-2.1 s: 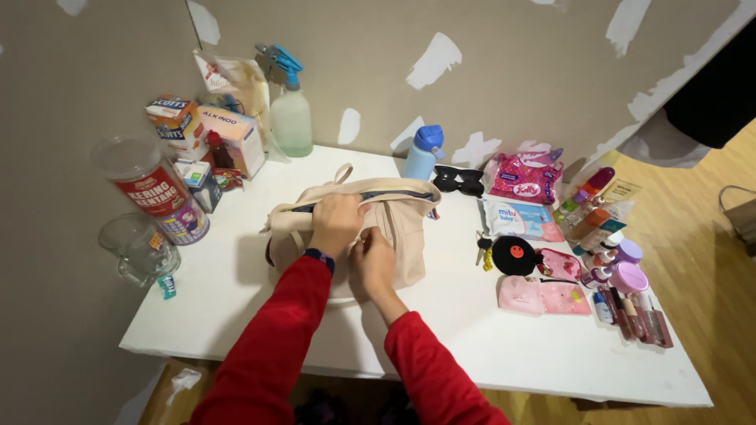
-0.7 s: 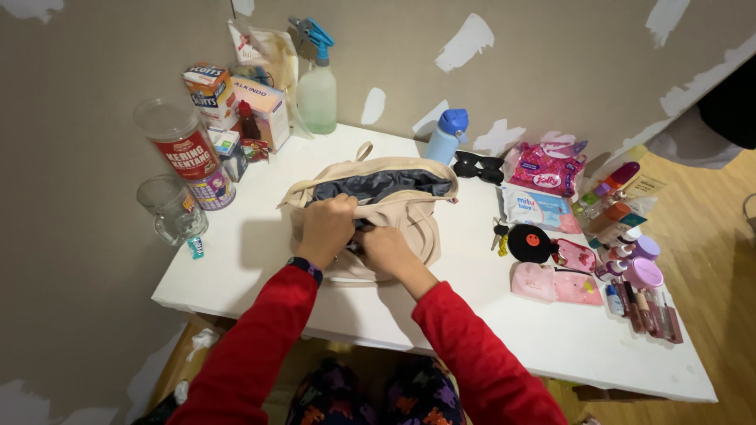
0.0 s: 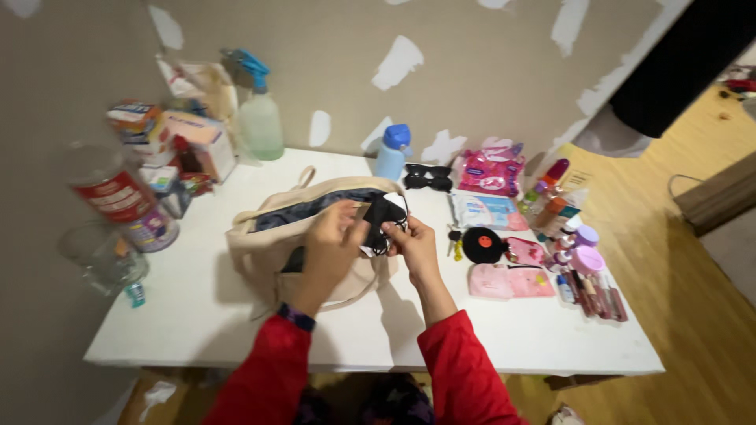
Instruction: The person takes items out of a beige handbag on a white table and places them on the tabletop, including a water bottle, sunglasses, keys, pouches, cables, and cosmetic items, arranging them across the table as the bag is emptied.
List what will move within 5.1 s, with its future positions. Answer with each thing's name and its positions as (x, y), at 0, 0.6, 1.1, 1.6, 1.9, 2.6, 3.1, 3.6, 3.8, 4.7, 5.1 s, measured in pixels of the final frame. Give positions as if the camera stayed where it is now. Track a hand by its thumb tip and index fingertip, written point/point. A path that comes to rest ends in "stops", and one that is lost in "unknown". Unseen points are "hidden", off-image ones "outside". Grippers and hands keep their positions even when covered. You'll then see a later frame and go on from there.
beige handbag: (310, 240) (310, 240) (310, 240) (310, 240) (310, 240) (310, 240) (312, 242) (322, 239) (327, 242) (326, 245) (305, 259)
black and white face mask: (382, 224) (444, 247) (447, 256) (432, 241) (420, 240) (431, 233) stops
white charger plug: hidden hidden hidden hidden hidden hidden hidden hidden hidden (332, 266) (425, 267)
left hand: (364, 223)/(351, 203) (452, 268)/(440, 223) (438, 254)/(430, 234) (420, 247)/(411, 226) (423, 267)/(420, 249) (426, 257)/(428, 237) (349, 269)/(348, 265) (305, 311)/(313, 296) (306, 310)/(313, 293) (324, 297)/(315, 281) (415, 272)/(415, 268)
right hand: (387, 226)/(387, 228) (445, 252)/(442, 249) (468, 245)/(464, 251) (451, 240)/(453, 240) (433, 261)/(437, 268) (441, 254)/(440, 268) (420, 241)/(417, 248) (326, 278)/(317, 253) (322, 281)/(325, 268) (335, 274)/(335, 255) (438, 272)/(441, 257)

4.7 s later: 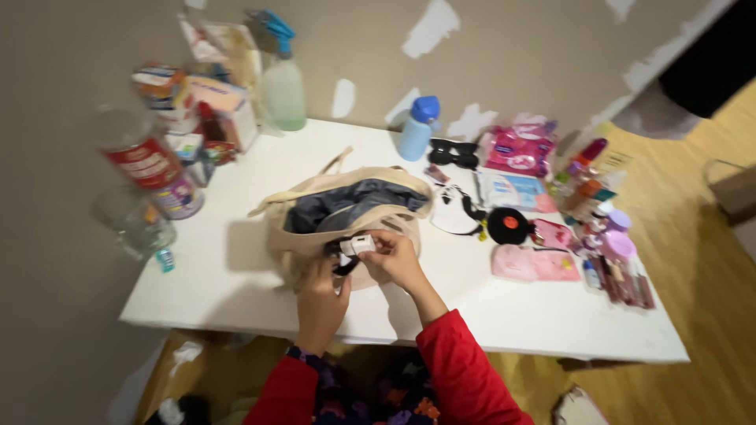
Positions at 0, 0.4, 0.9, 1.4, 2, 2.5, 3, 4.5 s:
beige handbag: (345, 224) (322, 237) (322, 237) (322, 237) (322, 237) (322, 237) (326, 244) (354, 230)
white charger plug: (358, 246) (448, 251) (484, 267) (613, 314) (653, 344) (656, 335) stops
left hand: (349, 277)/(340, 261) (439, 255)/(438, 251) (475, 279)/(474, 279) (607, 334)/(599, 329) (636, 359)/(635, 339) (544, 298)/(551, 295) (342, 257)/(339, 252) (394, 246)/(391, 234)
right hand: (359, 254)/(360, 235) (463, 256)/(466, 241) (491, 264)/(488, 254) (622, 322)/(629, 315) (654, 348)/(668, 347) (640, 308)/(641, 303) (400, 258)/(389, 251) (427, 244)/(409, 235)

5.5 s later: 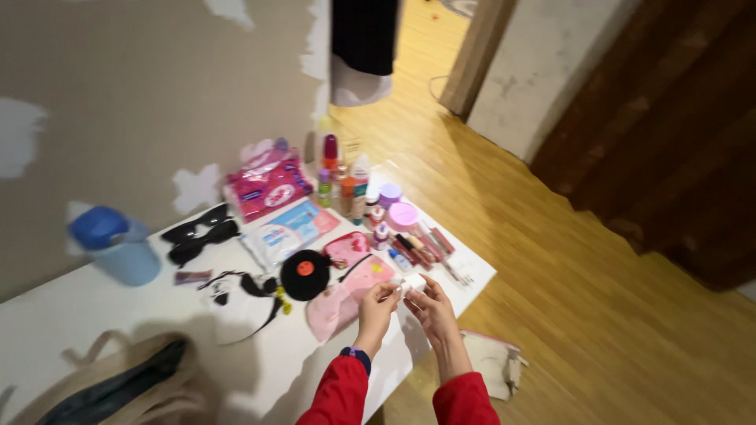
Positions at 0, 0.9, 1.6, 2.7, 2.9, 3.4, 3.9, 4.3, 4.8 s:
beige handbag: (112, 384) (112, 384) outside (125, 398) (113, 397) outside stops
white charger plug: (412, 284) (442, 278) (431, 277) stops
small clear plastic case: hidden hidden hidden hidden hidden outside (399, 306) (408, 287) (390, 287)
left hand: (398, 292)/(398, 288) (434, 310)/(432, 298) outside outside outside outside/(157, 418) (382, 315)/(374, 296) (397, 310)/(390, 295) (368, 322)/(371, 309)
right hand: (415, 293)/(419, 274) (445, 288)/(451, 283) outside outside outside outside/(211, 389) (419, 310)/(427, 302) (420, 285)/(424, 279) (415, 294)/(415, 290)

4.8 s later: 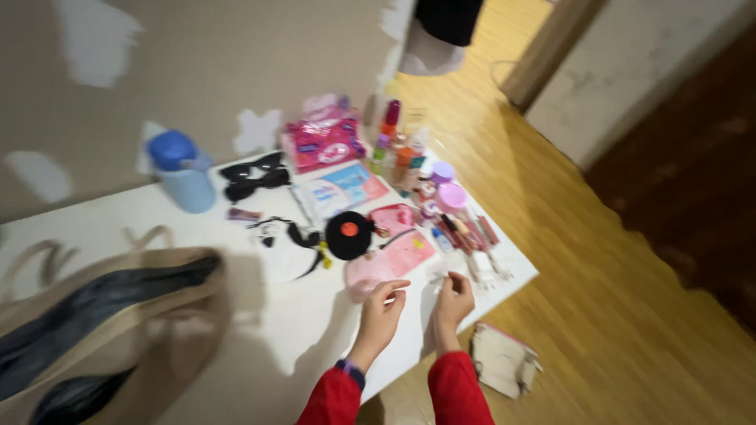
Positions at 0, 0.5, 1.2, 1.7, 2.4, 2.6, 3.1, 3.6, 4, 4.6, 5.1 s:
beige handbag: (106, 336) (126, 319) (141, 266) (123, 271) (113, 277) (107, 281) (93, 309) stops
cream comb: hidden hidden hidden hidden hidden (43, 367) (44, 371) (208, 317) (399, 301) (435, 301) (422, 294)
left hand: (402, 295)/(406, 284) (98, 398)/(86, 390) (106, 375)/(94, 366) (54, 389)/(27, 374) (77, 388)/(12, 369) (56, 382)/(10, 365) (55, 380)/(39, 360) (179, 327)/(174, 320) (376, 312)/(372, 306) (420, 306)/(412, 298) (209, 344)/(207, 338)
right hand: (448, 278)/(449, 275) (210, 318)/(198, 315) (121, 312)/(125, 308) (107, 327)/(100, 317) (103, 331)/(106, 326) (98, 339)/(99, 334) (91, 345)/(86, 342) (245, 307)/(239, 291) (422, 281)/(428, 273) (457, 283)/(464, 284) (377, 274)/(374, 270)

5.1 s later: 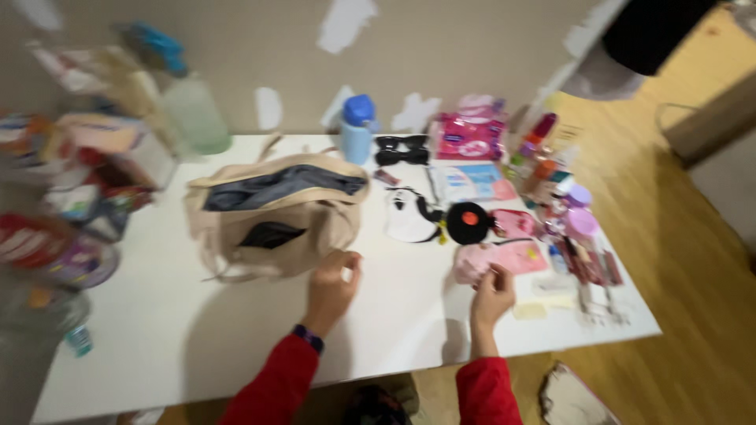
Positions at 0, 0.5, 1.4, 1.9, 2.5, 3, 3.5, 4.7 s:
black cable: hidden hidden (245, 167) (336, 174) (349, 179) (426, 152) (416, 187) (410, 195)
left hand: (357, 263)/(357, 258) (257, 271)/(257, 254) (278, 239)/(245, 208) (256, 201)/(262, 195) (328, 199)/(331, 187) (370, 181)/(387, 181) (393, 186)/(395, 195) (261, 280)/(264, 262)
right hand: (491, 270)/(488, 266) (270, 245)/(261, 235) (278, 136)/(267, 139) (347, 150)/(340, 137) (361, 158)/(352, 160) (456, 134)/(447, 144) (435, 187)/(426, 190) (263, 246)/(265, 231)

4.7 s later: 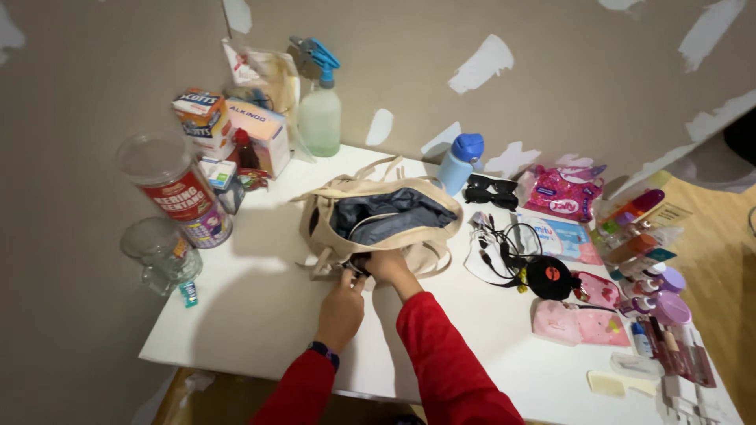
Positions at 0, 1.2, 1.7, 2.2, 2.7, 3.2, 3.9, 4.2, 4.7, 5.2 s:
beige handbag: (378, 227) (379, 228) (377, 238) (377, 238) (377, 238) (381, 226) (378, 226) (361, 233) stops
coiled white cable: hidden (382, 248) (499, 225) (522, 279) (520, 287) stops
left hand: (357, 292)/(362, 276) (354, 270)/(359, 261) (455, 252)/(454, 231) (487, 272)/(501, 280) (437, 280)/(438, 273) (325, 255)/(312, 239) (321, 230)/(317, 230) (307, 243)/(301, 243) (285, 201)/(280, 208) (308, 186)/(303, 190)
right hand: (360, 261)/(365, 248) (396, 254)/(392, 236) (537, 234)/(531, 228) (544, 296)/(541, 291) (478, 273)/(475, 265) (354, 268)/(353, 258) (378, 245)/(380, 243) (403, 257)/(406, 254) (448, 215)/(460, 213) (453, 209)/(452, 207)

